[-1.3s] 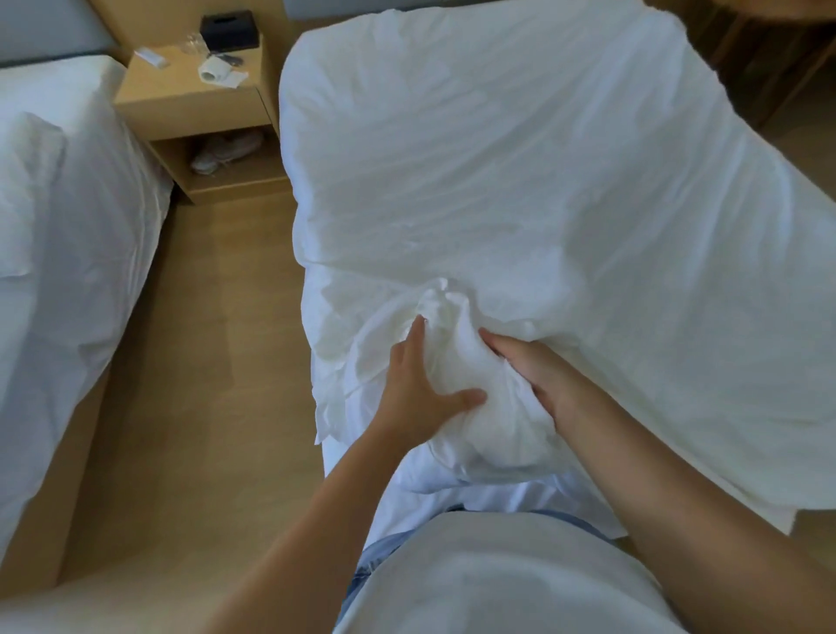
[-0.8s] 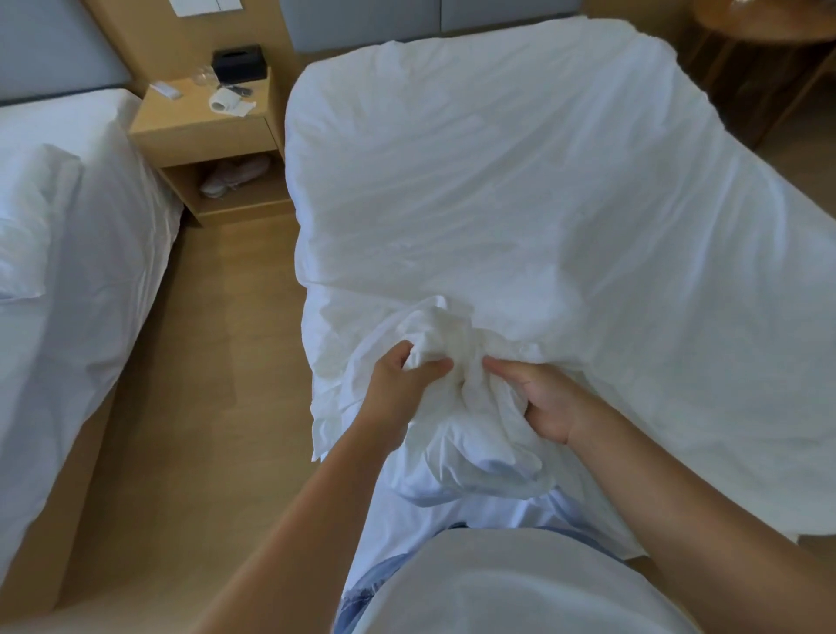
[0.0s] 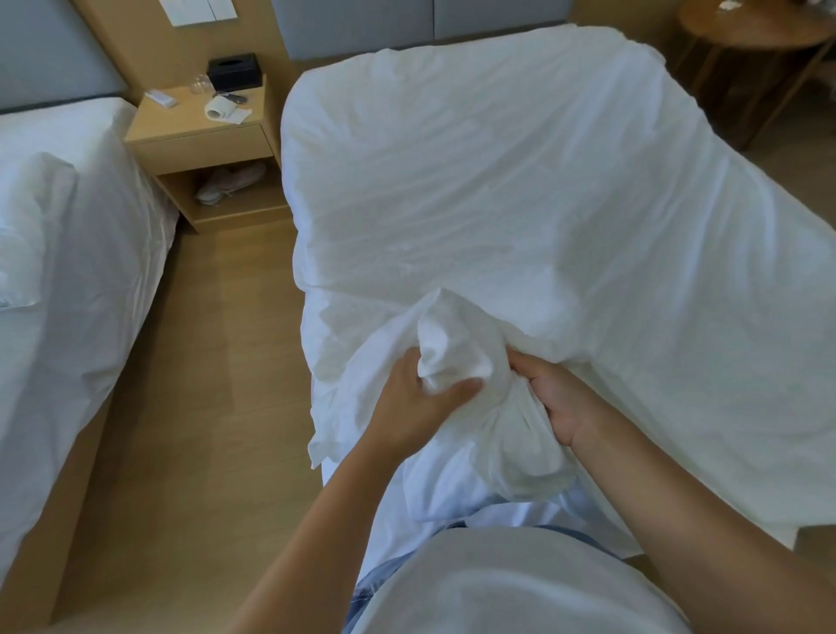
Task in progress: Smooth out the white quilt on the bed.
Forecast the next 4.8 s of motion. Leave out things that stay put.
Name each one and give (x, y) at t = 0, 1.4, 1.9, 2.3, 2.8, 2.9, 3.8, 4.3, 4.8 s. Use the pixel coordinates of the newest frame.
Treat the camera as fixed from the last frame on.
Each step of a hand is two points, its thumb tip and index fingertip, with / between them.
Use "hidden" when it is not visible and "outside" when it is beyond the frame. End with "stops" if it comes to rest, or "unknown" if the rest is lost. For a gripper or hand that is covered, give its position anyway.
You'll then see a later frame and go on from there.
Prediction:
white quilt in duvet cover: (536, 268) (537, 268) (539, 274) (536, 272) (541, 282) (540, 281) (543, 285) (546, 282) (536, 281)
left hand: (485, 378)/(463, 352) (478, 418)/(451, 401) (496, 449)/(473, 438) (456, 422)/(454, 425) (462, 439)/(451, 433) (477, 459)/(459, 437) (457, 462)/(451, 456) (435, 447)/(433, 438) (422, 434)/(413, 438)
right hand: (489, 344)/(465, 362) (452, 376)/(446, 389) (423, 390)/(408, 452) (420, 397)/(406, 440) (480, 486)/(454, 440) (477, 487)/(461, 454) (514, 493)/(479, 431) (608, 436)/(599, 418) (498, 401)/(520, 415)

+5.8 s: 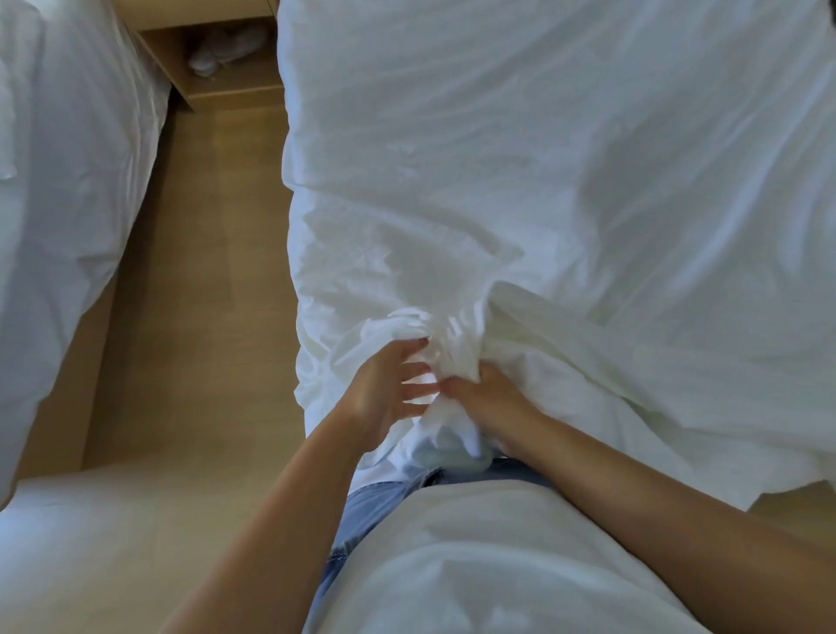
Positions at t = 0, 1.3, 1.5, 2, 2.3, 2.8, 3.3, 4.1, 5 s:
white quilt in duvet cover: (549, 209) (535, 202) (538, 200) (536, 204) (545, 203) (548, 230) (478, 240) (409, 392) (394, 430)
left hand: (416, 344)/(437, 346) (452, 387)/(415, 401) (459, 383)/(438, 396) (422, 421)/(420, 397) (472, 416)/(475, 390) (486, 406)/(484, 386) (188, 405)/(169, 417) outside (345, 486)/(342, 497)
right hand: (435, 380)/(431, 370) (442, 412)/(427, 387) (451, 399)/(443, 388) (449, 404)/(458, 393) (499, 415)/(485, 411) (499, 406)/(498, 393) (405, 385)/(402, 379) (412, 573)/(436, 573) (401, 531)/(385, 520)

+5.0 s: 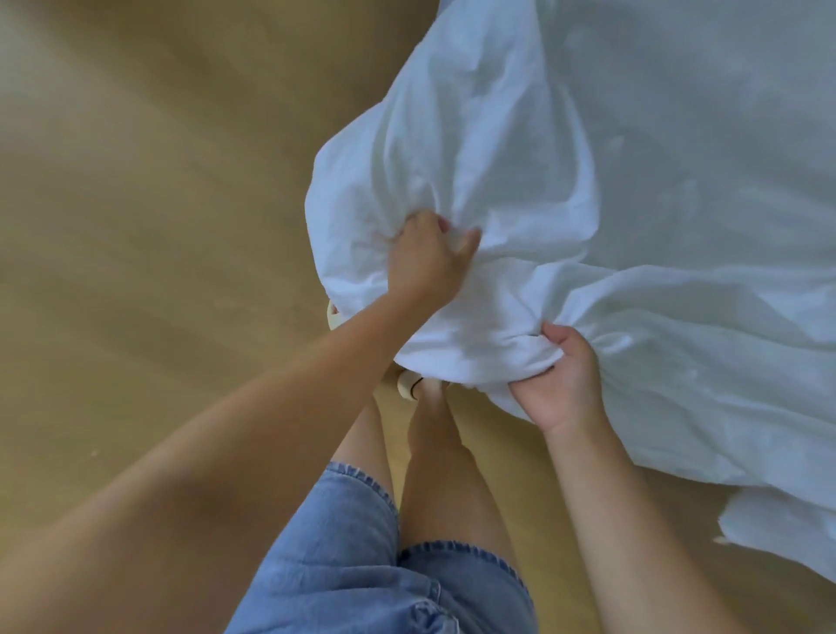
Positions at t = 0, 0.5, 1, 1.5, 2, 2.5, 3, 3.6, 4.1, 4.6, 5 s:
white quilt in duvet cover: (614, 209) (630, 245) (694, 309) outside outside outside outside outside outside outside outside
left hand: (467, 228)/(440, 237) (480, 298)/(467, 295) (609, 393)/(602, 397) (785, 572)/(790, 571) outside outside outside outside outside outside outside
right hand: (530, 324)/(503, 299) (579, 389)/(560, 367) (820, 492)/(792, 439) outside outside outside outside outside outside outside outside

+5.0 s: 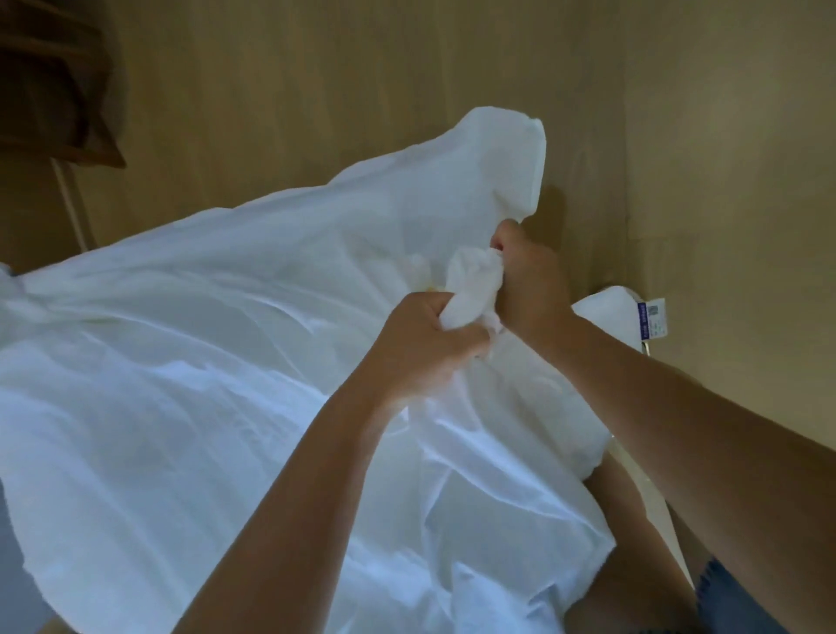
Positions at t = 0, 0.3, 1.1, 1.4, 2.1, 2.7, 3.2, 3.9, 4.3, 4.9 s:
white quilt in duvet cover: (255, 386) (256, 391) (256, 381) (264, 378) (253, 371) (253, 367) (251, 380) (261, 403) (267, 395) (277, 393)
left hand: (485, 345)/(470, 349) (414, 288)/(386, 288) (425, 290)/(402, 300) (459, 286)/(459, 277) (461, 256)/(446, 244) (423, 279)/(413, 258) (429, 270)/(435, 282) (428, 383)/(418, 365) (448, 379)/(454, 367) (464, 312)/(447, 289)
right hand: (483, 264)/(494, 252) (458, 290)/(441, 279) (459, 273)/(466, 251) (491, 247)/(501, 261) (480, 244)/(483, 211) (434, 259)/(447, 263) (432, 258)/(411, 270) (498, 344)/(494, 322) (480, 326)/(499, 317) (492, 315)/(502, 304)

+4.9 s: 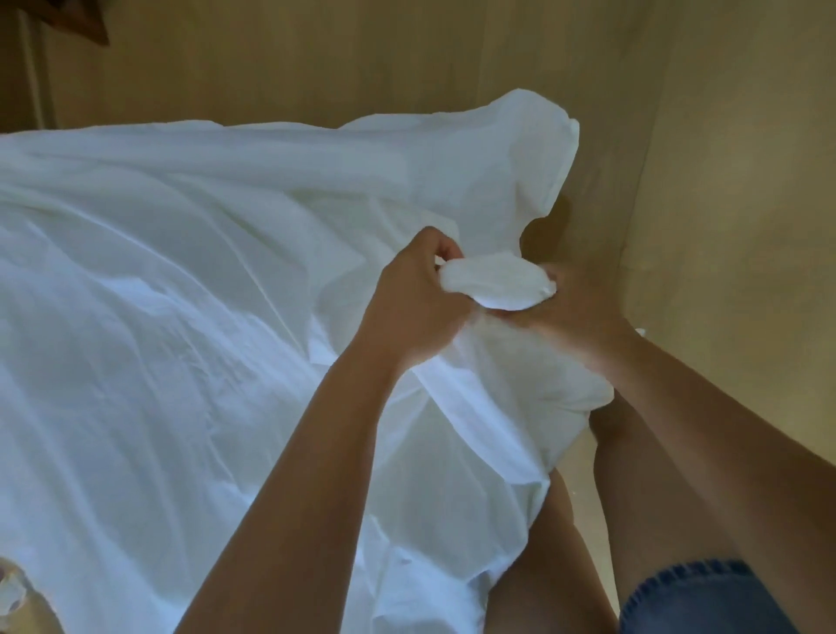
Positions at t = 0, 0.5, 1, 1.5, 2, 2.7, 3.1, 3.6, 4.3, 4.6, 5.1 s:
white quilt in duvet cover: (248, 340) (239, 349) (230, 359) (219, 370) (229, 365) (228, 355) (242, 345) (292, 324) (320, 327) (307, 358) (255, 411)
left hand: (468, 300)/(461, 271) (421, 276)/(411, 241) (423, 298)/(399, 314) (396, 312)/(402, 319) (428, 300)/(405, 278) (397, 343)/(414, 302) (449, 294)/(446, 281) (499, 262)/(477, 254) (530, 265)/(513, 263) (537, 299)/(527, 302) (508, 388)/(507, 348)
right hand: (492, 310)/(504, 301) (480, 326)/(462, 314) (487, 243)/(476, 254) (451, 315)/(459, 301) (470, 267)/(474, 236) (488, 271)/(504, 235) (483, 253)/(510, 215) (529, 302)/(550, 270) (554, 348)/(573, 328) (576, 329)/(567, 336) (514, 377)/(481, 358)

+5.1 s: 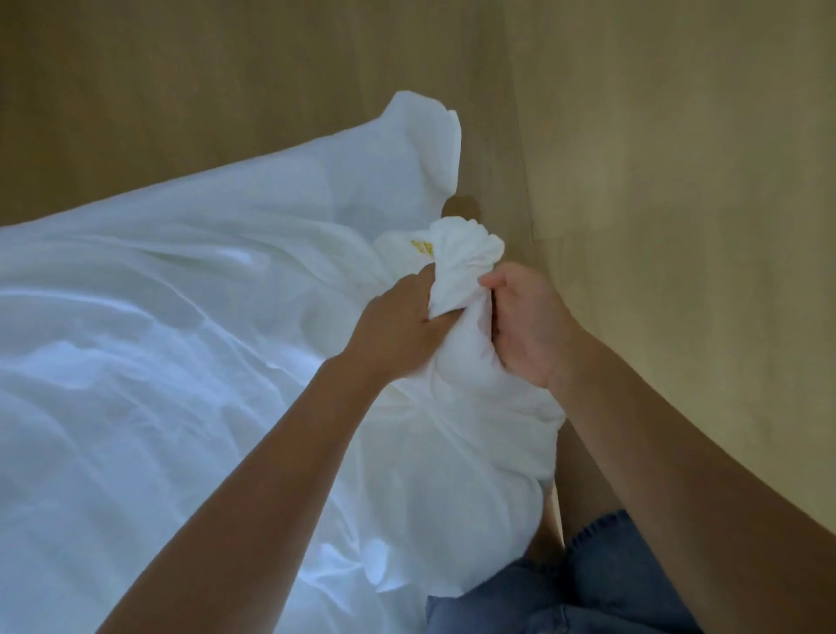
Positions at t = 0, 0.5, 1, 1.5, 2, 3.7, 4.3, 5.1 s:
white quilt in duvet cover: (222, 392) (204, 419) (217, 433) (225, 440) (220, 471) (241, 535) (233, 519) (244, 502)
left hand: (464, 298)/(453, 272) (401, 274)/(412, 293) (408, 338)/(415, 370) (381, 350)/(404, 374) (411, 357)/(410, 370) (402, 374)/(400, 356) (394, 405)/(394, 397) (409, 390)/(411, 389)
right hand: (464, 278)/(432, 282) (418, 330)/(397, 303) (403, 320)/(403, 335) (437, 393)/(422, 370) (410, 363)/(413, 363) (424, 369)/(420, 370) (428, 361)/(425, 367) (448, 385)/(437, 395)

